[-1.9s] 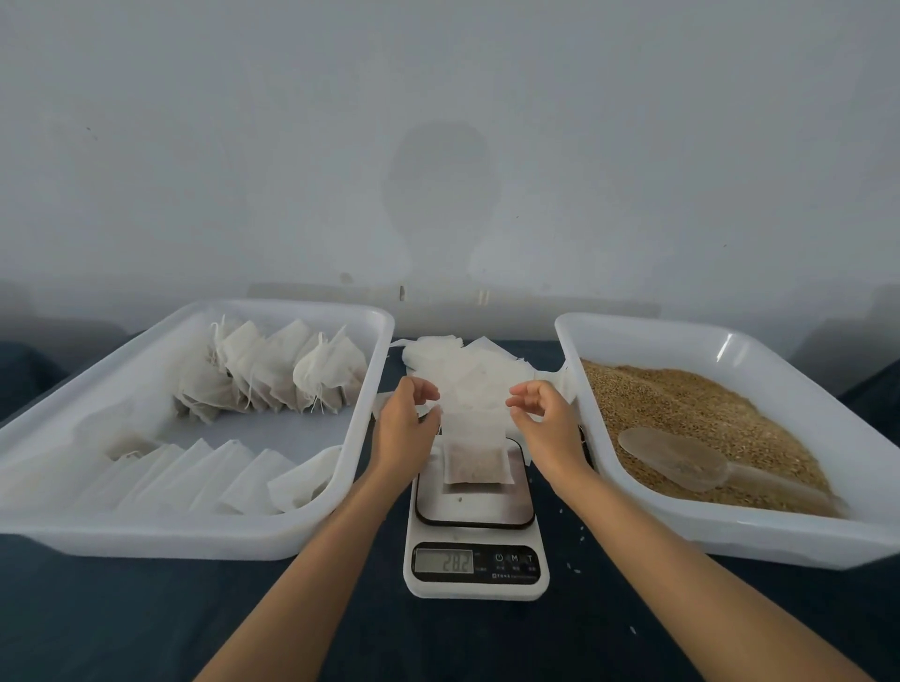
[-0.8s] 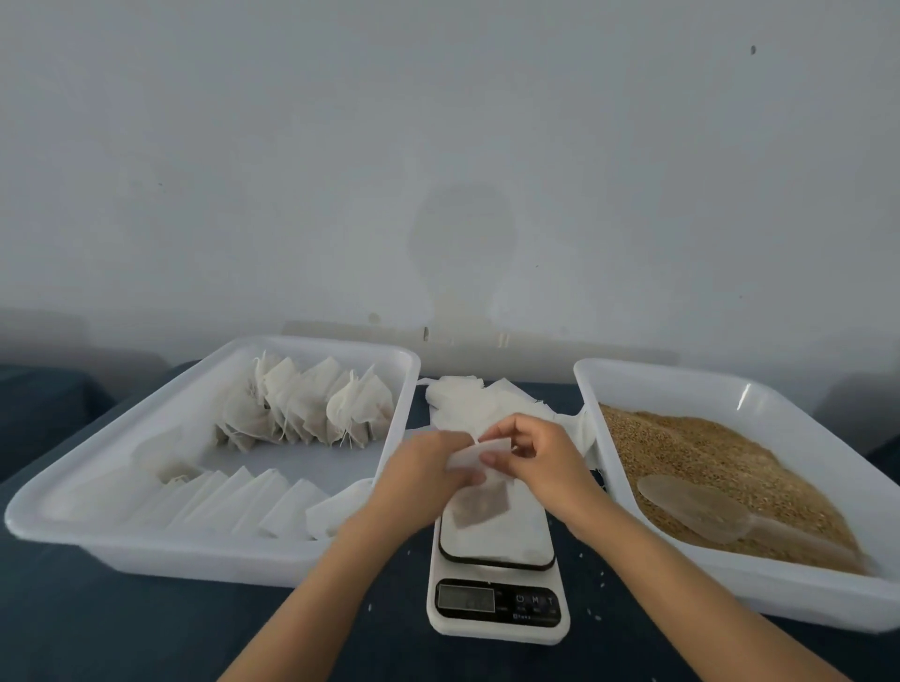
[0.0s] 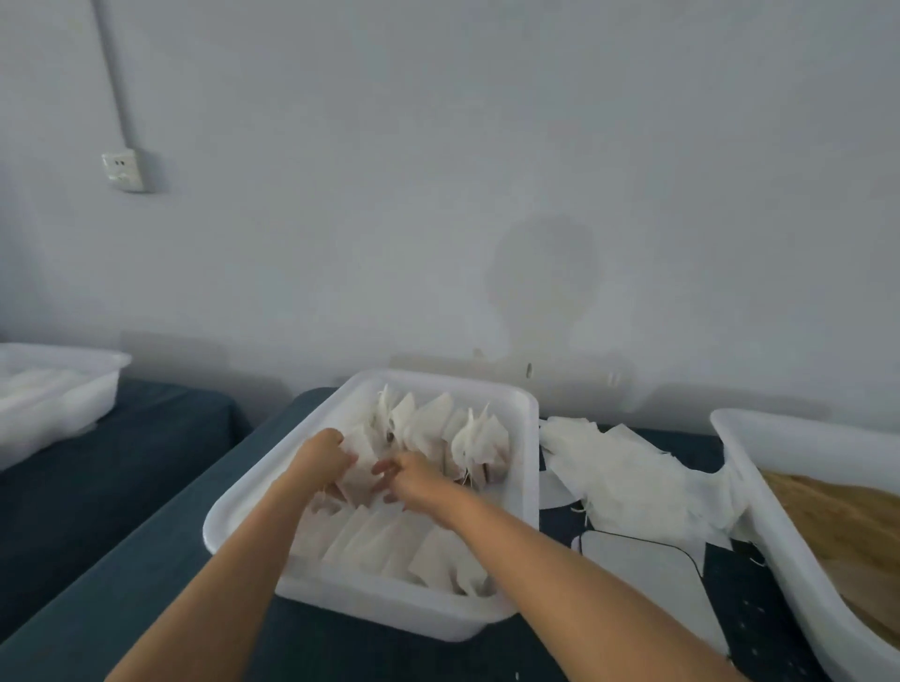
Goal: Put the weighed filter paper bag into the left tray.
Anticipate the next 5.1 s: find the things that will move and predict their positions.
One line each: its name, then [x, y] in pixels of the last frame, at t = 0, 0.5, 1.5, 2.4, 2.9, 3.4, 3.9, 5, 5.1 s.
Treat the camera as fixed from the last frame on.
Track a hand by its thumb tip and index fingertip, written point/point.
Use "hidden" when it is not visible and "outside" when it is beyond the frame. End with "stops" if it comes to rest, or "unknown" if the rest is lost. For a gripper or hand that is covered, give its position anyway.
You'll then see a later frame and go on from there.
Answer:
white filter paper bag: [360, 464] [340, 499] [329, 485] [329, 485] hidden hidden hidden hidden hidden
white filter paper bag: hidden hidden [583, 458] [633, 408] outside outside outside outside outside
clear plastic scoop: [869, 593] [869, 593] [869, 593] [869, 593] [869, 593] [869, 593] [869, 593] outside outside
left hand: [349, 453]/[344, 457] [323, 475]/[322, 464] [449, 436]/[453, 428] [593, 414]/[590, 424] [886, 499]/[878, 520] outside outside outside outside
right hand: [395, 490]/[375, 478] [357, 500]/[343, 509] [614, 449]/[597, 445] [656, 401]/[641, 391] outside outside outside outside outside

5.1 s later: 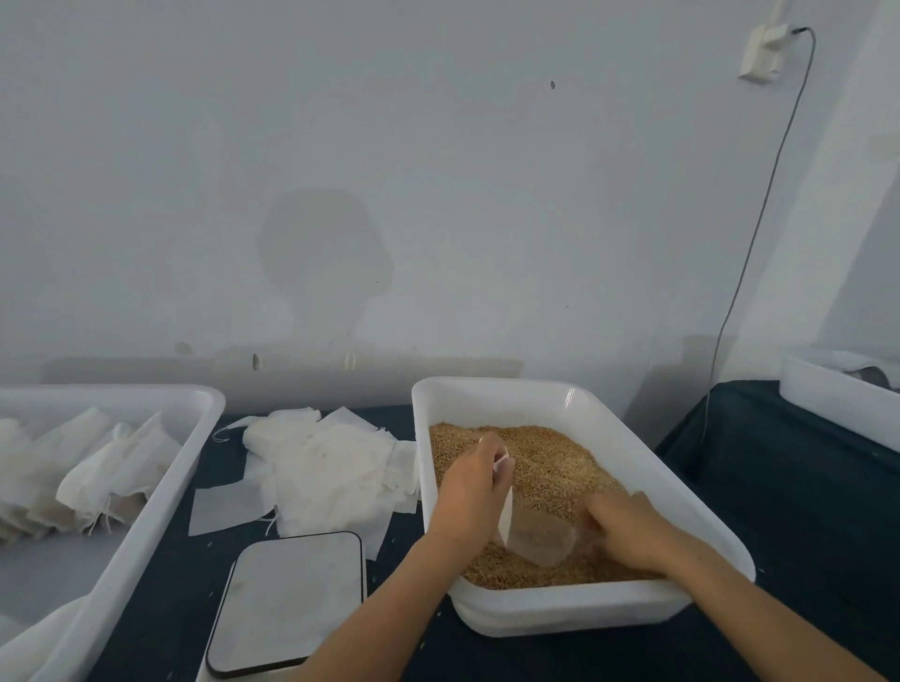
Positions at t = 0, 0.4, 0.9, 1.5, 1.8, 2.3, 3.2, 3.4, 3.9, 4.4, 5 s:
white filter paper bag: [505, 503] [500, 508] [493, 451] [514, 479] [528, 494] [525, 512] [497, 488] [500, 491] [496, 464] [333, 494] [299, 552]
clear plastic scoop: [548, 537] [547, 536] [531, 550] [603, 492] [596, 467] [590, 460] [573, 454] [554, 495] [548, 509] stops
left hand: [508, 452]/[503, 466] [504, 458]/[495, 454] [501, 446]/[503, 446] [509, 477]/[515, 472] [533, 494]/[528, 482] [538, 496]/[536, 487] [485, 449]/[489, 451] [485, 450]/[490, 454] [484, 433]/[490, 435] [321, 483]/[314, 485] [274, 518]/[259, 504]
right hand: [580, 532]/[582, 530] [573, 527]/[567, 521] [552, 521]/[532, 518] [645, 501]/[639, 491] [644, 469]/[635, 460] [627, 440]/[610, 428] [608, 477]/[619, 474] [583, 511]/[581, 514] [501, 460]/[494, 443] [346, 473]/[354, 480] [336, 508]/[330, 492]

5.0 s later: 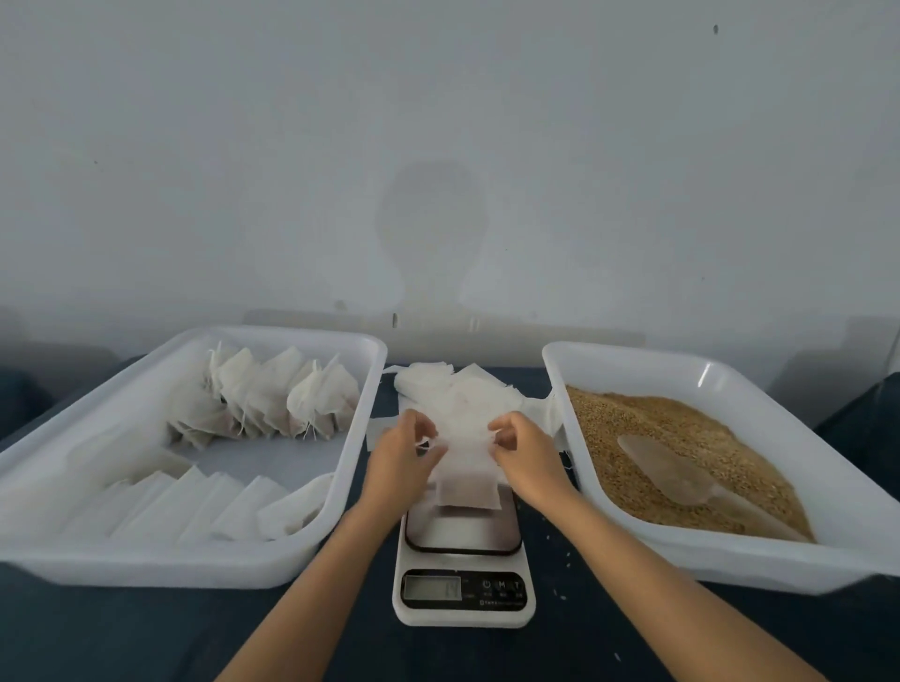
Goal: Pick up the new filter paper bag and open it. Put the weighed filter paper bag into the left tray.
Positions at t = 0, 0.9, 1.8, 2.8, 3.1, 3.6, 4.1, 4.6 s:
white filter paper bag: [467, 470] [467, 470] [418, 397] [177, 463] [135, 456] stops
white filter paper bag: hidden hidden hidden hidden hidden hidden [471, 373] [631, 388]
left hand: [443, 443]/[433, 430] [424, 438]/[420, 421] [412, 373]/[399, 375] [141, 438]/[136, 418] [216, 375]/[212, 361] [299, 386]/[297, 378] [339, 372]/[341, 368] [626, 372]/[617, 383]
right hand: [493, 443]/[487, 429] [517, 440]/[503, 423] [417, 365]/[417, 350] [177, 478]/[178, 494] [338, 357]/[314, 356] [450, 423]/[461, 404] [478, 363]/[494, 372] [615, 373]/[628, 393]

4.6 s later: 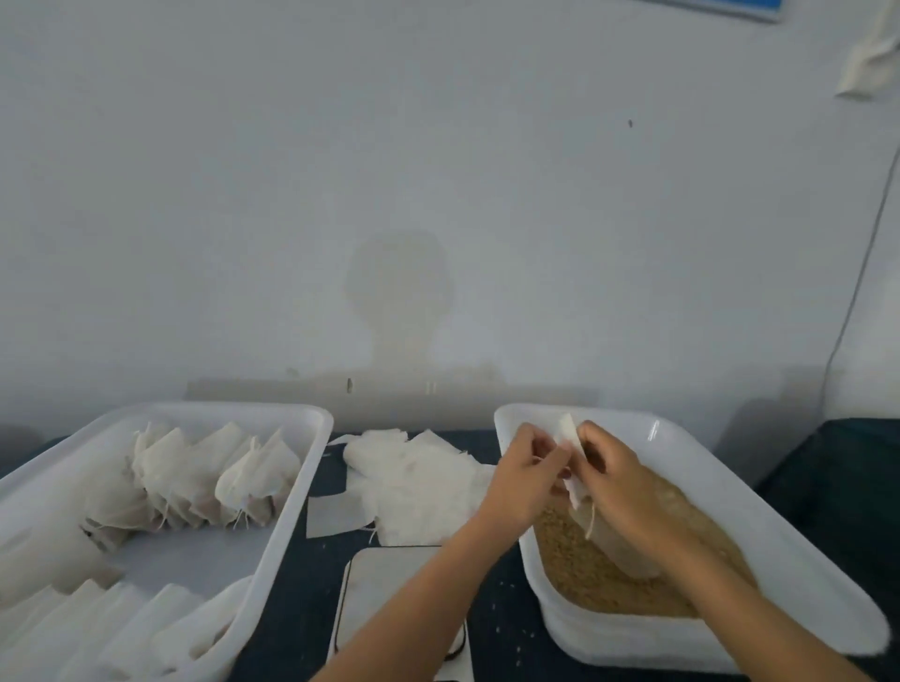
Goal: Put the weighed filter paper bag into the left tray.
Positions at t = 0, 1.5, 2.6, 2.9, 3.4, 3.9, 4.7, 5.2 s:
white filter paper bag: [572, 461] [590, 544] [591, 536] [584, 526] [581, 541] [600, 535] stops
clear plastic scoop: [633, 557] [633, 557] [681, 538] [706, 581] [688, 559] [679, 503] [656, 494] [657, 498]
left hand: [567, 445]/[558, 456] [577, 499]/[592, 500] [582, 522]/[592, 486] [572, 516]/[594, 483] [581, 507]/[592, 502] [606, 521]/[604, 518] [602, 518]/[600, 517] [597, 515]/[598, 510]
right hand: [557, 445]/[569, 468] [600, 509]/[603, 527] [742, 518]/[733, 515] [737, 535]/[725, 546] [748, 563]/[733, 548] [742, 502]/[734, 491] [723, 454]/[694, 451] [725, 478]/[703, 464]

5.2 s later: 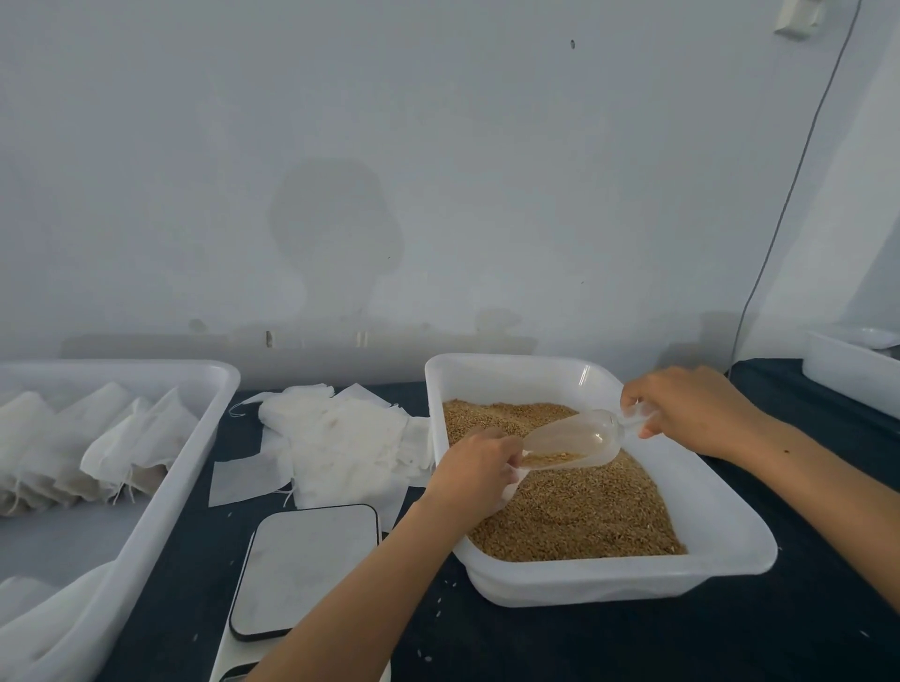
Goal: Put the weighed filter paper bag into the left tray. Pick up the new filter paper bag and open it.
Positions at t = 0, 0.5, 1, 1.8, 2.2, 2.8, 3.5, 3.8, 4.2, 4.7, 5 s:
white filter paper bag: [513, 482] [507, 474] [505, 456] [452, 414] [326, 486] [316, 521] [316, 521] [321, 524] [319, 510] [117, 453] outside
clear plastic scoop: [575, 440] [586, 420] [572, 457] [539, 489] stops
left hand: [517, 461]/[518, 455] [494, 435]/[497, 430] [490, 420]/[489, 428] [430, 376]/[427, 382] [317, 462]/[294, 480] [280, 482]/[265, 462] [271, 483]/[260, 467] [310, 493]/[274, 478] [320, 481]/[289, 457] [93, 423]/[81, 418] outside
right hand: [640, 417]/[621, 405] [644, 430]/[646, 426] [606, 480]/[609, 473] [456, 410]/[451, 413] [341, 470]/[339, 469] [374, 485]/[359, 463] [390, 485]/[371, 464] [352, 487]/[354, 470] [328, 473]/[335, 451] [162, 440]/[129, 410] [26, 515]/outside

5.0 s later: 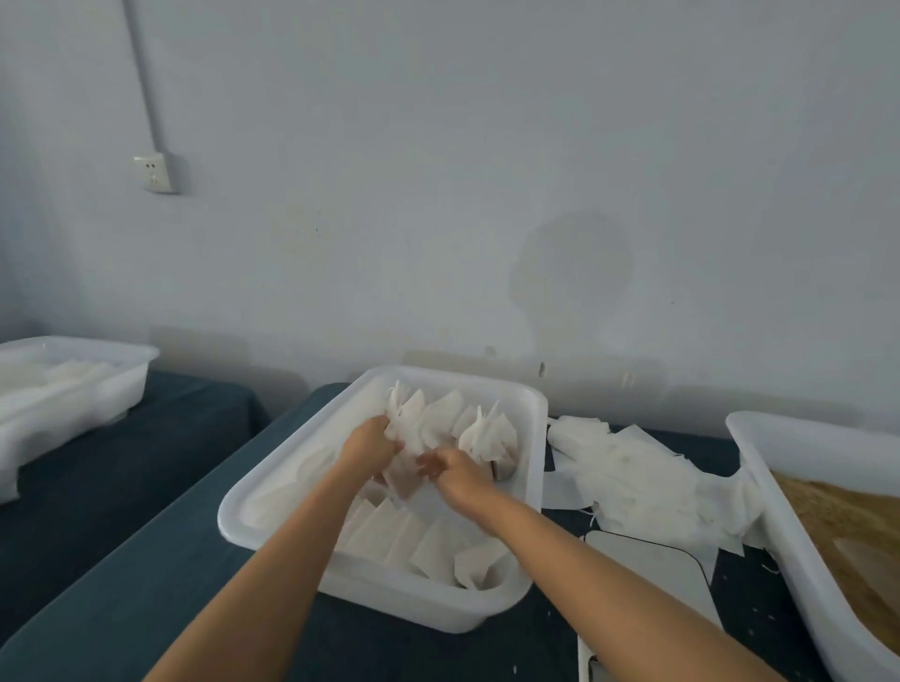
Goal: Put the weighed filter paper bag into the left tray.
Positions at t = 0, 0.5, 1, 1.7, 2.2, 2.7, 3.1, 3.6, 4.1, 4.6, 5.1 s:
white filter paper bag: [402, 463] [368, 489] [359, 477] [359, 477] [359, 477] [359, 477] hidden hidden hidden hidden hidden
white filter paper bag: hidden hidden hidden [589, 450] [876, 548] outside outside outside outside outside [884, 520]
clear plastic scoop: [872, 579] [872, 579] [872, 579] [872, 579] [872, 579] [872, 579] [872, 579] [872, 579] [872, 579] outside outside
left hand: [400, 442]/[392, 437] [353, 462]/[354, 449] [433, 427]/[434, 417] [475, 428]/[476, 426] outside/[893, 510] outside outside outside outside [879, 542]/[889, 524] [868, 536]/outside
right hand: [444, 476]/[418, 462] [387, 497]/[374, 500] [580, 432]/[565, 429] [595, 444]/[608, 451] [858, 503]/[890, 534] outside outside outside outside outside outside

